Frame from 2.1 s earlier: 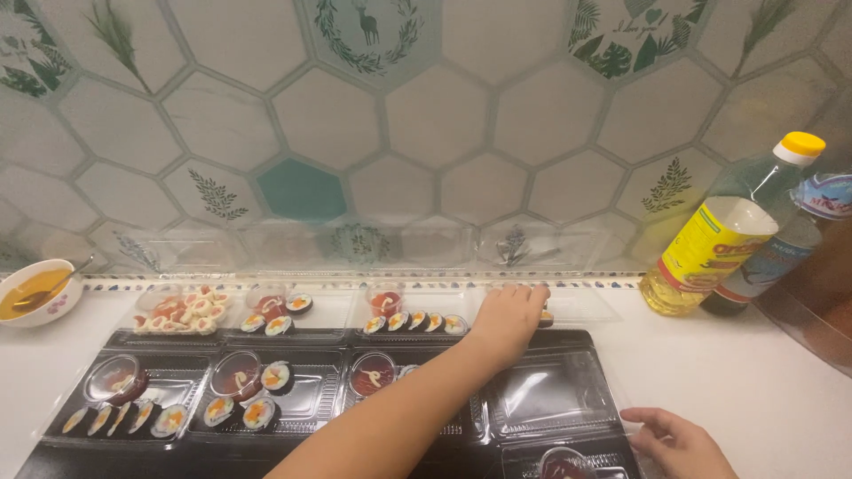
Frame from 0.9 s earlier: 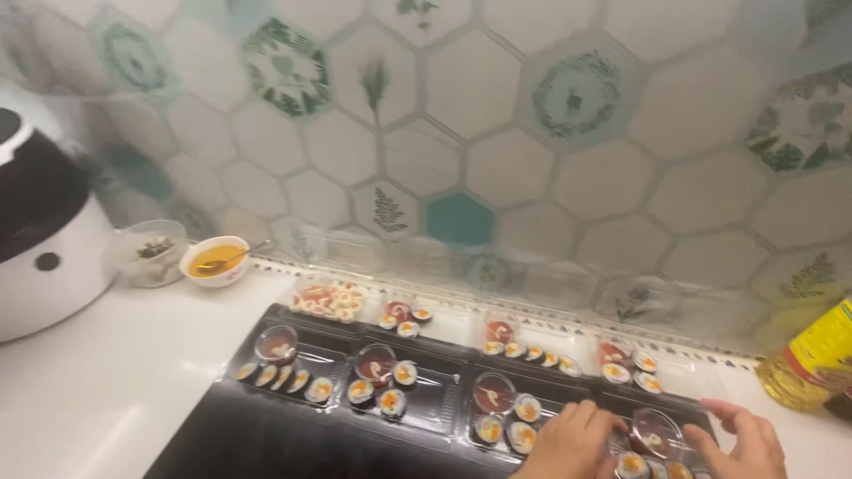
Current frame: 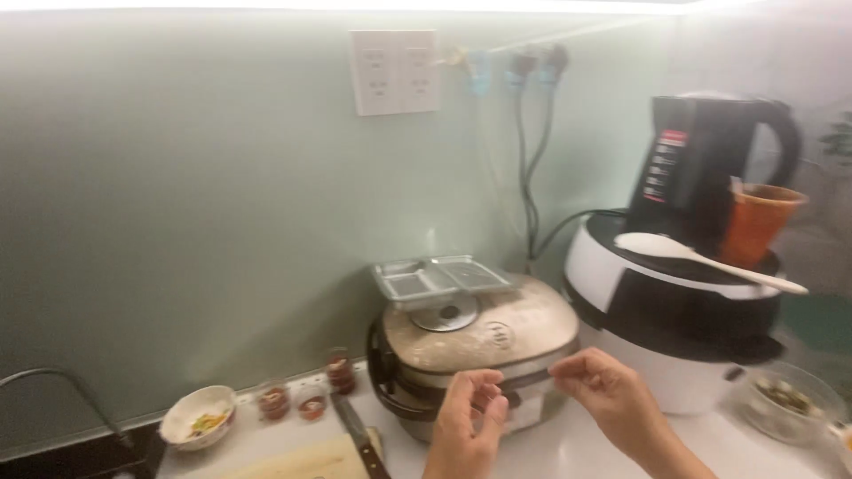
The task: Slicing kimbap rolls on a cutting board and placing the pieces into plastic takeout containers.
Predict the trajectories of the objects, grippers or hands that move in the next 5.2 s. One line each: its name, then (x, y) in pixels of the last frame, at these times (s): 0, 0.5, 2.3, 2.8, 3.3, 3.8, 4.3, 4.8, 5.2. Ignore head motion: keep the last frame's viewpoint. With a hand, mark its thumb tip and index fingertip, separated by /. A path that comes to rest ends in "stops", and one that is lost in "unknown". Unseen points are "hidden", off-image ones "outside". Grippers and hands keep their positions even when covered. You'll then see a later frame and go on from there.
clear plastic takeout container: (442, 278) (438, 280) hidden outside outside outside outside outside outside
small cup of red sauce: (311, 408) (311, 408) (311, 408) (311, 408) (312, 401) outside outside outside outside
left hand: (503, 403)/(499, 384) (398, 314)/(367, 302) outside outside outside outside outside outside outside
right hand: (556, 383)/(552, 376) (428, 303)/(421, 296) unknown

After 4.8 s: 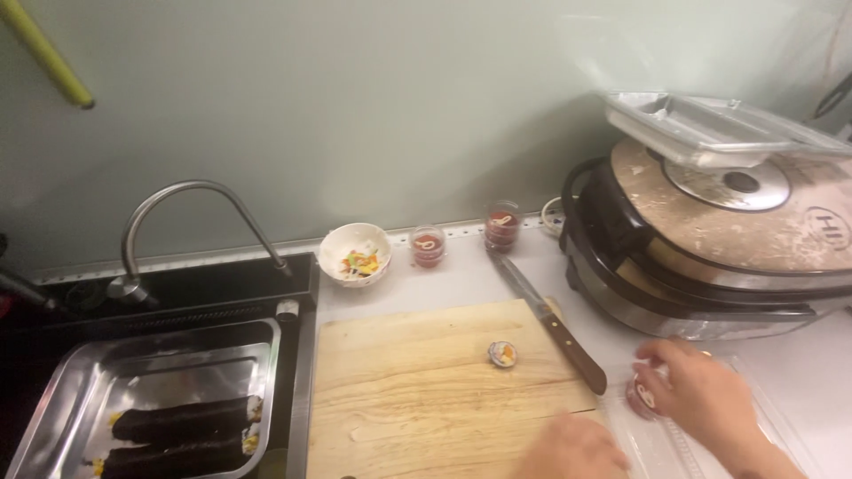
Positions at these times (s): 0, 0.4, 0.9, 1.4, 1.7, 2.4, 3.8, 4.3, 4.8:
kimbap slice: (502, 354) (499, 354) (500, 357) (502, 355) (516, 353) outside hidden hidden hidden
seaweed-wrapped kimbap roll: (186, 422) (186, 422) (186, 422) (186, 422) (186, 422) (186, 422) (195, 416) (227, 396) (410, 405)
left hand: (602, 471)/(613, 459) (468, 370)/(473, 346) (478, 357)/(475, 356) (484, 360)/(481, 356) (486, 353)/(483, 354) outside (137, 439)/(170, 387) (175, 393)/(209, 386) (359, 456)/(387, 386)
right hand: (637, 369)/(642, 356) (510, 371)/(482, 335) (511, 367)/(486, 344) (512, 367)/(492, 344) (529, 367)/(517, 341) outside (214, 429)/(206, 398) (228, 381)/(237, 376) (430, 430)/(426, 399)

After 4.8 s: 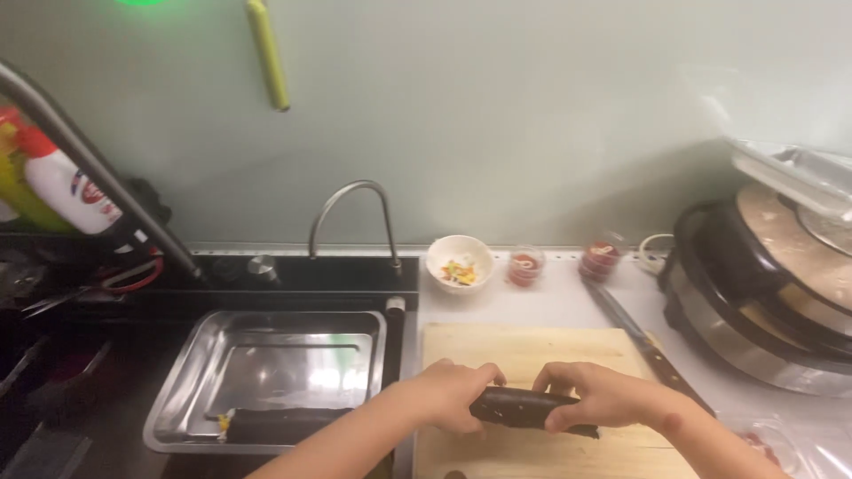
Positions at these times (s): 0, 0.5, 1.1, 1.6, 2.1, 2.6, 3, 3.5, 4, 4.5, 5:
seaweed-wrapped kimbap roll: (519, 407) (536, 395) (534, 389) (534, 389) (551, 398) (530, 377) stops
kitchen knife with wooden handle: (646, 346) (646, 346) (646, 346) (646, 346) (646, 346) (639, 335) (663, 363) (635, 405) (619, 426) (607, 424) (607, 423)
left hand: (476, 444)/(498, 385) (528, 420)/(531, 375) (526, 395)/(527, 374) (524, 393)/(527, 378) (521, 419)/(522, 358) (546, 412)/(552, 359) (555, 401)/(551, 365) (558, 407)/(583, 357) (584, 397)/(582, 366) (578, 409)/(573, 369) (573, 394)/(569, 367)
right hand: (553, 430)/(541, 401) (540, 423)/(536, 374) (544, 392)/(535, 377) (547, 401)/(535, 375) (583, 430)/(567, 370) (636, 360)/(644, 338) (691, 401)/(698, 380) (635, 444)/(639, 454) (624, 473)/(643, 468) (613, 469)/(632, 467) (614, 466)/(633, 466)

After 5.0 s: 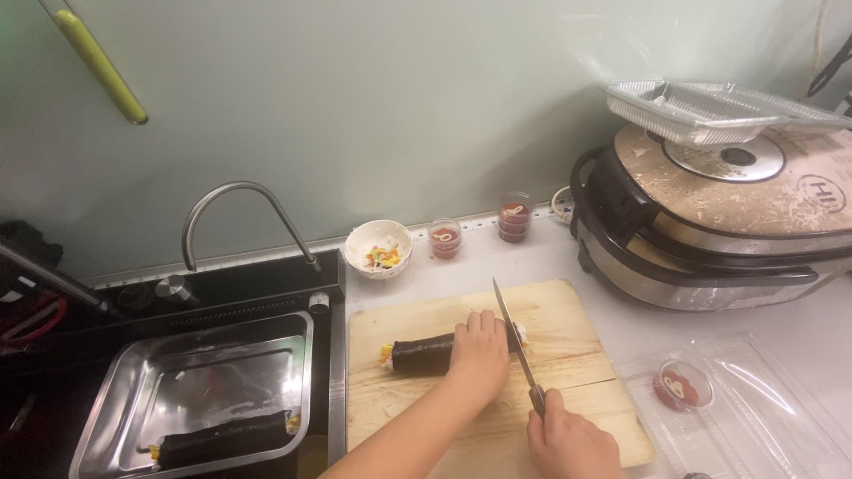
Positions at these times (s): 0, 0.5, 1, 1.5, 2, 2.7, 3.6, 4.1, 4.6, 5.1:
seaweed-wrapped kimbap roll: (455, 350) (454, 350) (455, 349) (456, 349) (456, 351) (448, 354) (444, 350) (437, 350) stops
kitchen knife with wooden handle: (528, 375) (533, 382) (525, 367) (528, 370) (527, 372) (532, 392) (532, 388) (536, 408) (540, 366) (510, 379)
left hand: (494, 354)/(489, 330) (495, 353)/(490, 328) (496, 355)/(490, 327) (496, 356)/(489, 327) (500, 355)/(490, 327) (496, 353)/(488, 330) (494, 362)/(479, 331) (487, 354)/(472, 322) (482, 360)/(473, 322) (482, 367)/(471, 336)
right hand: (535, 414)/(553, 410) (536, 416)/(554, 411) (532, 402)/(549, 399) (533, 403)/(547, 399) (534, 405)/(548, 400) (539, 435)/(561, 427) (536, 420)/(555, 424) (541, 441)/(562, 432) (540, 403)/(555, 417) (517, 417)/(538, 418)

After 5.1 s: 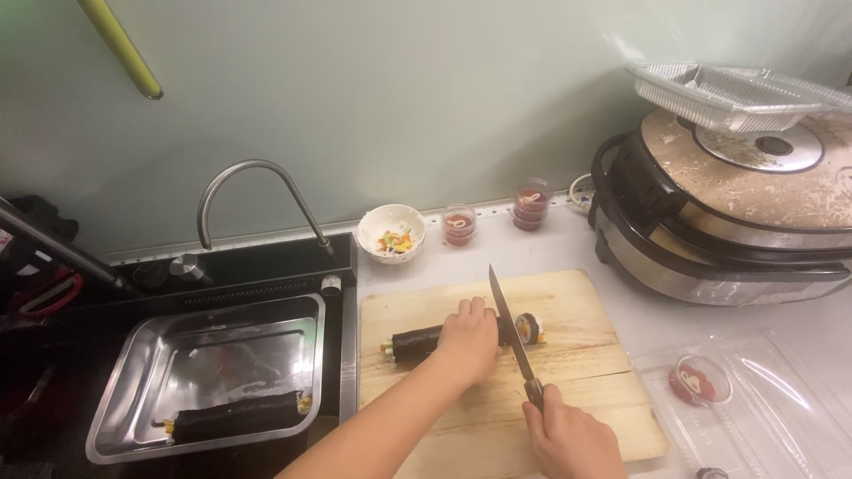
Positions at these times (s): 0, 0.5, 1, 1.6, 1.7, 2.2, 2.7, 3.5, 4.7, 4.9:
seaweed-wrapped kimbap roll: (446, 339) (448, 342) (451, 342) (452, 341) (453, 343) (446, 342) (444, 343) (439, 358) (438, 335) (439, 336)
kitchen knife with wooden handle: (524, 367) (510, 338) (509, 340) (511, 351) (524, 380) (536, 410) (540, 414) (542, 368) (524, 363) (514, 371)
left hand: (495, 354)/(484, 324) (492, 347)/(486, 322) (489, 346)/(484, 323) (491, 346)/(484, 321) (490, 346)/(484, 321) (491, 345)/(484, 321) (486, 341)/(481, 319) (483, 367)/(470, 333) (480, 352)/(471, 311) (481, 353)/(468, 317)
right hand: (529, 406)/(550, 407) (513, 370)/(527, 390) (513, 373)/(526, 395) (516, 387)/(532, 402) (525, 408)/(542, 415) (537, 445)/(559, 439) (541, 445)/(562, 439) (543, 402)/(554, 417) (524, 401)/(540, 414) (517, 409)/(538, 413)

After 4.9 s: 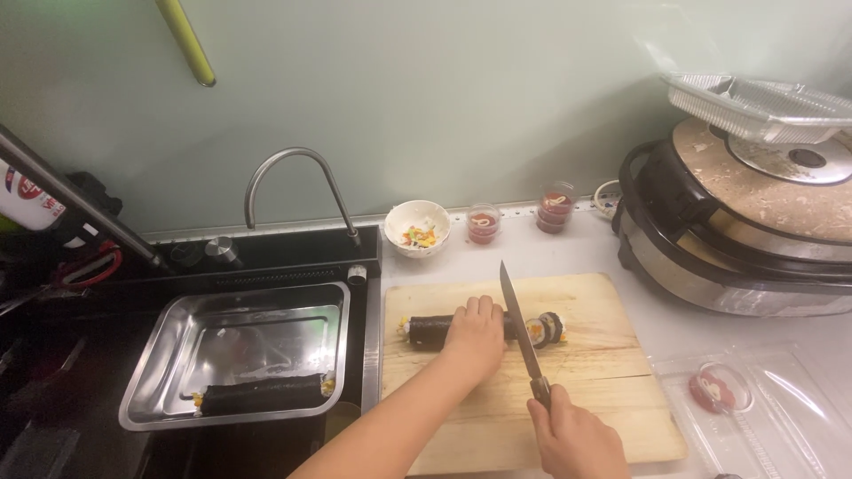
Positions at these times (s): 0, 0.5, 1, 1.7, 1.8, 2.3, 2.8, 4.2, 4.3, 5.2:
seaweed-wrapped kimbap roll: (461, 330) (459, 330) (459, 331) (456, 333) (457, 332) (436, 349) (399, 338) (430, 342) stops
kitchen knife with wooden handle: (534, 367) (514, 336) (512, 335) (531, 398) (539, 420) (534, 370) (547, 371) (505, 373) (505, 373) (497, 369)
left hand: (501, 349)/(490, 313) (499, 342)/(493, 313) (495, 342)/(489, 315) (495, 336)/(491, 315) (495, 336)/(491, 316) (468, 327)/(449, 278) (390, 337)/(434, 340) (464, 345)/(457, 317) (464, 346)/(457, 318) (455, 334)/(445, 309)
right hand: (536, 404)/(556, 409) (513, 368)/(531, 384) (512, 364)/(529, 381) (530, 426)/(549, 425) (538, 451)/(559, 442) (535, 406)/(548, 403) (548, 404)/(557, 404) (510, 407)/(532, 408) (511, 406)/(532, 409) (504, 403)/(523, 401)

